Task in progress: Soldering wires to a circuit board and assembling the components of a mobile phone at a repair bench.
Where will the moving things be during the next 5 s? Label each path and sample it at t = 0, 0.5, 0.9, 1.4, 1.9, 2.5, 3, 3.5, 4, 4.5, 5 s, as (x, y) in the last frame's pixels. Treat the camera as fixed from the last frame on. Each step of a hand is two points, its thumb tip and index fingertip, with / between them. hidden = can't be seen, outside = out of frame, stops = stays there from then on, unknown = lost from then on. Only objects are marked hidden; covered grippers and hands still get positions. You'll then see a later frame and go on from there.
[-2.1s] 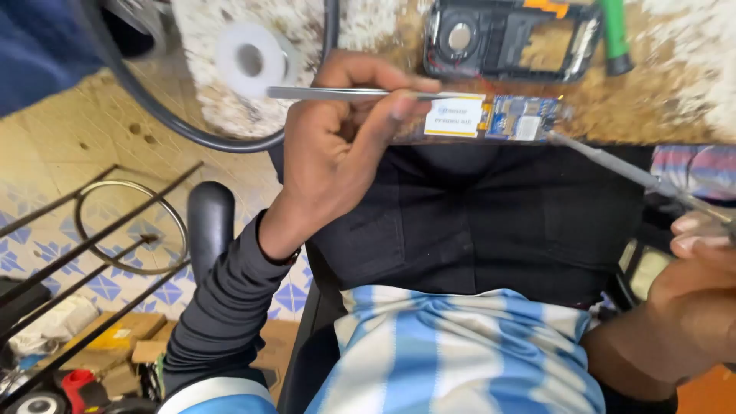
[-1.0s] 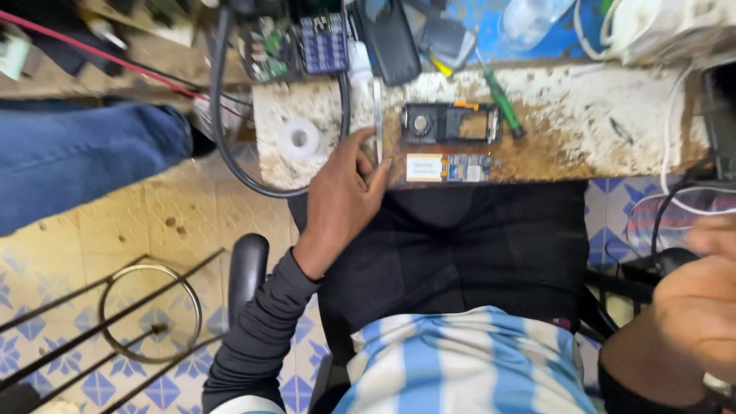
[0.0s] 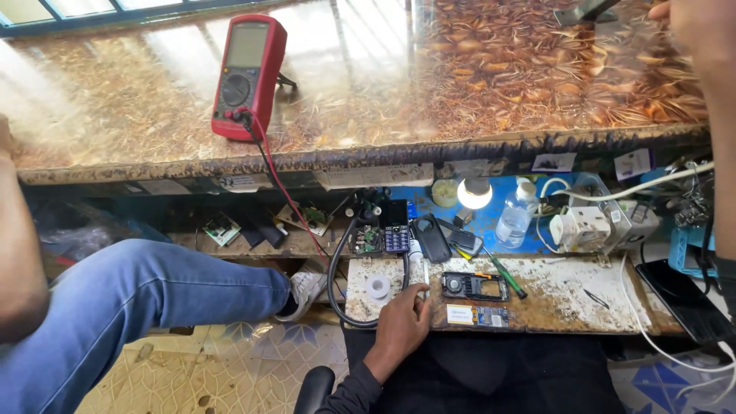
phone circuit board with screen: (477, 315) (477, 315) (477, 315) (475, 318) (472, 310) (475, 286) (475, 286) (454, 301) (431, 321) (433, 324) (442, 328)
black phone housing: (474, 286) (474, 286) (474, 286) (474, 286) (474, 286) (474, 286) (475, 284) (455, 301) (430, 319) (432, 322) (441, 325)
small orange plastic piece: (483, 275) (483, 275) (483, 275) (483, 275) (483, 275) (483, 275) (474, 281) (465, 289) (448, 322) (449, 327) (458, 335)
left hand: (431, 303)/(428, 287) (433, 304)/(430, 288) (432, 302)/(431, 287) (432, 302)/(431, 290) (433, 298)/(432, 285) (432, 299)/(431, 289) (432, 300)/(431, 289) (463, 338)/(451, 314) (436, 329)/(436, 307) (439, 335)/(441, 310) (446, 338)/(449, 308)

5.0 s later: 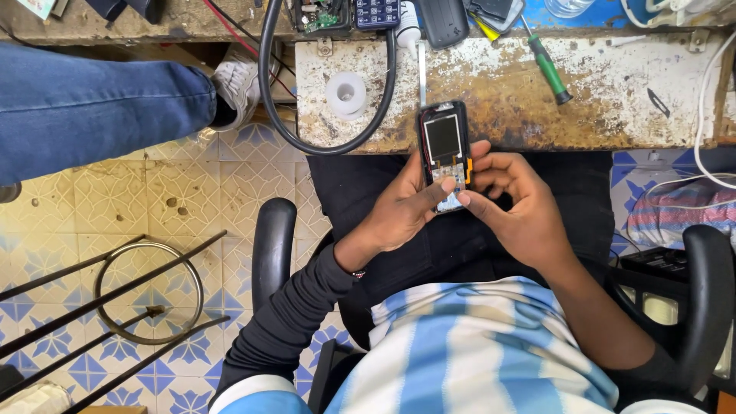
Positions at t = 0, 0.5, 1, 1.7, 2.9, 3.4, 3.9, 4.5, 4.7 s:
phone circuit board with screen: (445, 159) (453, 165) (443, 165) (431, 167) (431, 164) stops
black phone housing: (445, 155) (453, 160) (443, 160) (431, 162) stops
small orange plastic piece: (469, 170) (475, 176) (467, 180) (456, 181) (458, 173) (448, 176) stops
yellow phone battery: (486, 30) (486, 30) (486, 30) (486, 30) (486, 30) (486, 30) (486, 30) (503, 38) (505, 37)
left hand: (455, 180)/(463, 132) (456, 185)/(475, 141) (457, 185)/(469, 145) (451, 181)/(459, 146) (455, 178)/(454, 150) (441, 161)/(447, 148) stops
right hand: (459, 195)/(473, 167) (454, 194)/(459, 176) (454, 201)/(455, 178) (444, 207)/(447, 180) (447, 195)/(451, 189) (489, 30)/outside (495, 21)/outside (496, 57)/(526, 3) (496, 70)/(533, 17)

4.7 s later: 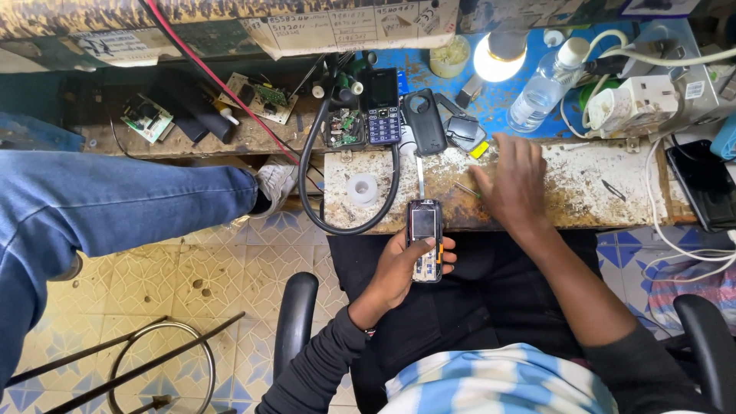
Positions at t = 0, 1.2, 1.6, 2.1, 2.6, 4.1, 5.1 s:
phone circuit board with screen: (424, 241) (420, 235) (422, 241) (433, 255) (423, 253) (402, 236) (413, 221)
black phone housing: (424, 240) (421, 235) (422, 241) (435, 254) (427, 251) (403, 233) (411, 219)
small orange plastic piece: (440, 253) hidden hidden (442, 270) (428, 261) hidden (415, 263)
yellow phone battery: (478, 149) (482, 151) (486, 166) (509, 222) (506, 248) (442, 309) (453, 287)
left hand: (435, 239)/(441, 233) (444, 241)/(428, 222) (449, 250)/(424, 222) (435, 243)/(442, 227) (431, 234)/(443, 230) (418, 232)/(406, 215) (407, 227)/(411, 202)
right hand: (475, 171)/(496, 137) (474, 161)/(498, 154) (486, 182)/(501, 164) (519, 225)/(515, 213) (509, 243)/(495, 240) (417, 279)/(415, 275) (433, 251)/(435, 242)

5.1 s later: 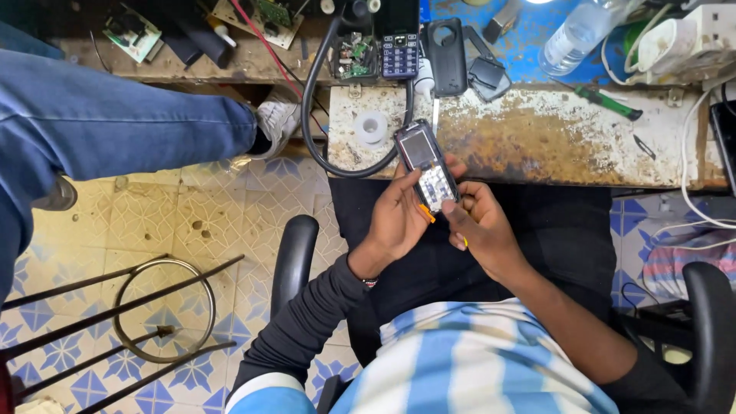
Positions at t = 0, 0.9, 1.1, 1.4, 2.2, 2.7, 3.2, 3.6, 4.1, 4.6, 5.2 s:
phone circuit board with screen: (428, 168) (413, 160) (426, 166) (438, 173) (441, 175) (435, 175) (435, 177) (434, 176) (434, 174) (432, 178) (428, 171)
black phone housing: (427, 166) (413, 157) (427, 163) (438, 169) (441, 173) (436, 171) (436, 173) (435, 171) (435, 170) (435, 173) (429, 165)
small orange plastic piece: (427, 213) (455, 194) (501, 137) (509, 139) stops
yellow phone battery: (463, 240) (517, 181) (529, 168) (515, 186) (475, 236) (479, 241) (471, 222) (472, 222) (478, 242) (474, 234) (488, 223)
left hand: (422, 174)/(428, 148) (429, 179)/(415, 137) (438, 180)/(426, 140) (446, 187)/(442, 149) (446, 188)/(454, 164) (450, 195)/(454, 163) (445, 197)/(448, 168) (445, 197)/(448, 164) (445, 198)/(447, 160) (445, 205)/(445, 164) (441, 195)/(436, 155)
right hand: (447, 201)/(449, 193) (466, 200)/(462, 201) (498, 148)/(505, 135) (460, 203)/(462, 220) (454, 205)/(463, 238) (462, 215)/(463, 241) (449, 214)/(456, 239) (446, 209)/(452, 238) (463, 214)/(455, 235) (448, 228)/(454, 246) (459, 214)/(467, 201)

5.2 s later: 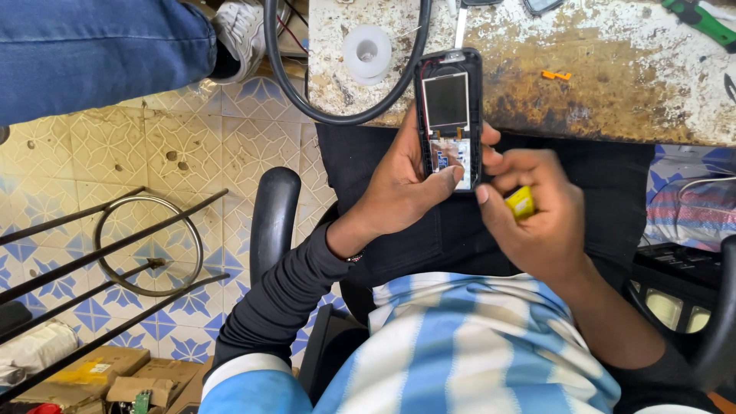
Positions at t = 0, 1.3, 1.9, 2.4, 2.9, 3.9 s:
phone circuit board with screen: (449, 131) (450, 128) (462, 136) (460, 144) (457, 138) (464, 136)
black phone housing: (450, 123) (449, 120) (463, 128) (462, 135) (459, 132) (464, 129)
yellow phone battery: (520, 202) (520, 190) (512, 192) (502, 198) (503, 208) (507, 230)
left hand: (464, 170)/(460, 107) (468, 157)/(468, 109) (464, 167)/(477, 100) (471, 166)/(486, 118) (471, 169)/(474, 113) (465, 179)/(488, 120)
right hand: (483, 188)/(495, 170) (482, 175)/(492, 164) (472, 183)/(476, 172) (469, 189)/(470, 193) (473, 193)/(454, 184) (477, 191)/(456, 182)

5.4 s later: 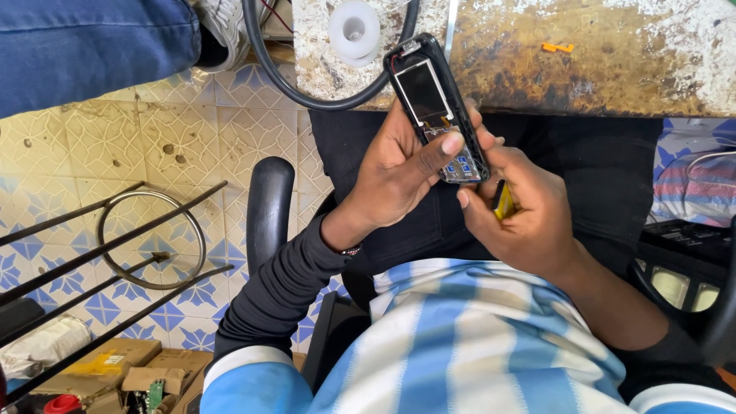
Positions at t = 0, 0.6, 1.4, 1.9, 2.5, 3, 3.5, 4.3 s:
phone circuit board with screen: (437, 118) (438, 120) (437, 124) (417, 117) hidden hidden hidden (459, 128)
black phone housing: (437, 110) (438, 112) (436, 116) (416, 112) (436, 137) (448, 154) (447, 155) (459, 121)
yellow phone battery: (504, 201) (506, 186) (502, 182) (516, 179) (509, 173) (448, 196) (445, 191) hidden
left hand: (454, 144)/(460, 106) (463, 148)/(455, 106) (466, 152)/(447, 99) (437, 122)/(425, 68) (426, 111)/(492, 98) (440, 130)/(504, 132) (445, 132)/(504, 122) (465, 141)/(444, 67)
right hand: (463, 192)/(471, 157) (478, 178)/(467, 179) (472, 168)/(461, 177) (487, 175)/(470, 147) (516, 183)/(521, 134) (480, 200)/(473, 177) (458, 184)/(464, 157) (457, 176)/(450, 146)

